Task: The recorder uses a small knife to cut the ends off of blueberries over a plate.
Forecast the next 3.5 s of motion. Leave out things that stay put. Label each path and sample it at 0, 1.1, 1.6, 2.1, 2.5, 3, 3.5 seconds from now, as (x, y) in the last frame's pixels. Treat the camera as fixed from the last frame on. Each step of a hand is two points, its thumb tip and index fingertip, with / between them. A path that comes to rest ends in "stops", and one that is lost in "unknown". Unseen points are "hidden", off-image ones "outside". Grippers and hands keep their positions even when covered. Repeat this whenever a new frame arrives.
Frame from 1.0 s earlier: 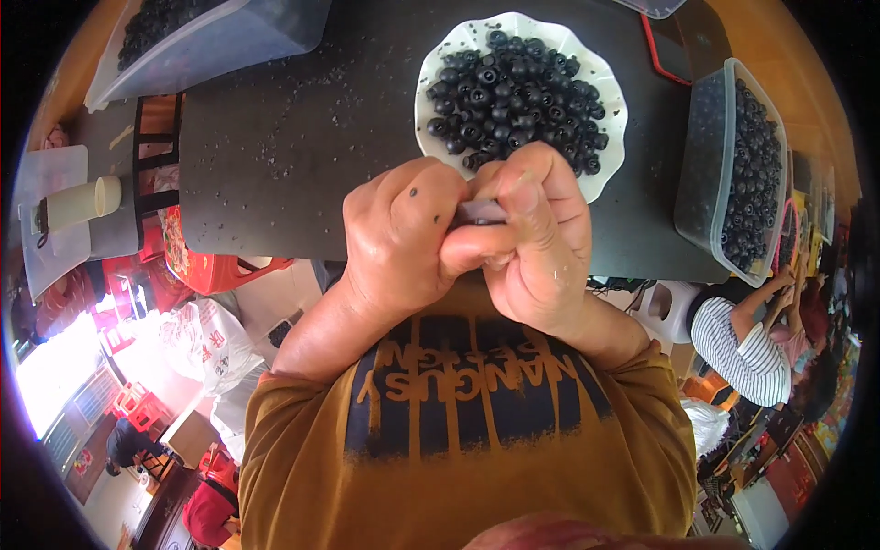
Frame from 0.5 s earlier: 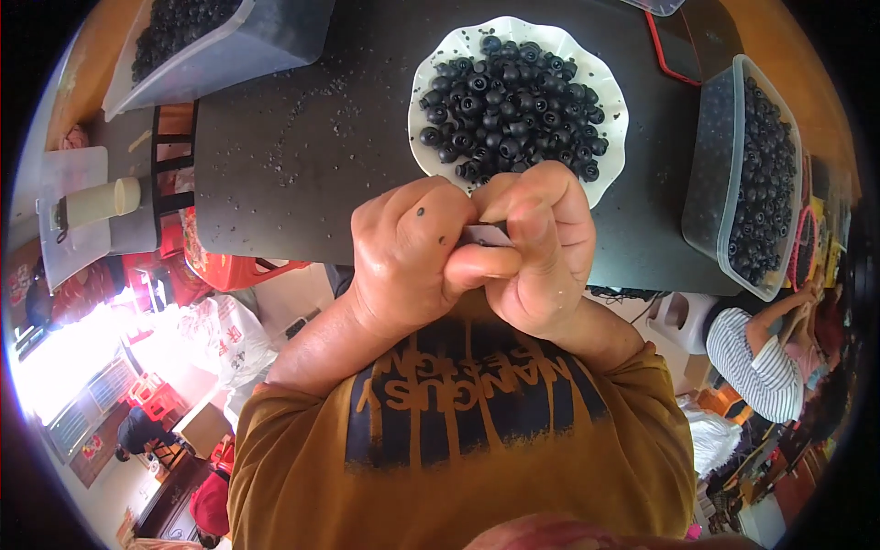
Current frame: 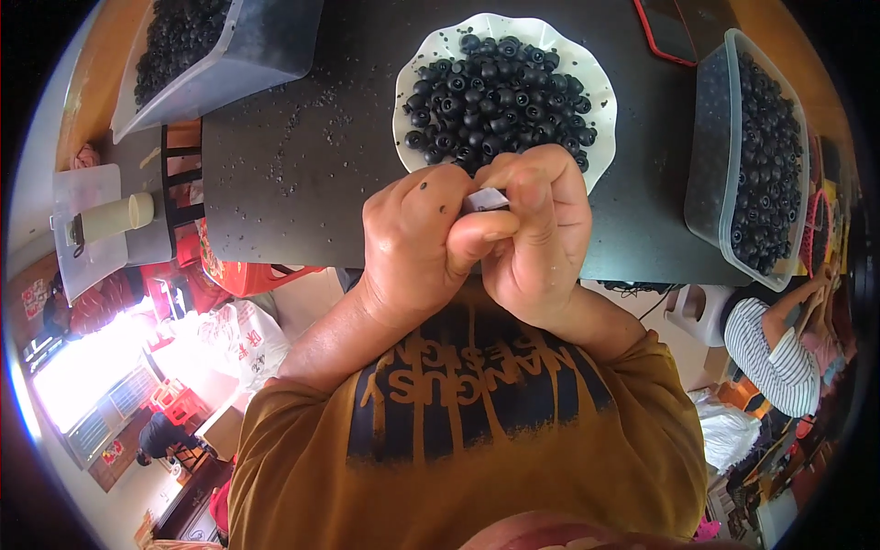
small knife: (483, 201) (460, 226) (397, 233) (375, 250) (424, 247) (425, 243) (411, 238)
dark blueberry: hidden (449, 207) (705, 192) hidden hidden hidden hidden
dark blueberry: hidden hidden hidden hidden hidden (516, 52) (502, 67)
left hand: (520, 229)/(459, 192) (490, 246)/(422, 199) (451, 255)/(393, 221) (424, 272)/(378, 237) (442, 243)/(399, 247) (435, 238)/(395, 244) (431, 233)/(390, 236)
right hand: (537, 184)/(506, 184) (481, 164)/(460, 194) (739, 184)/(733, 178) unknown

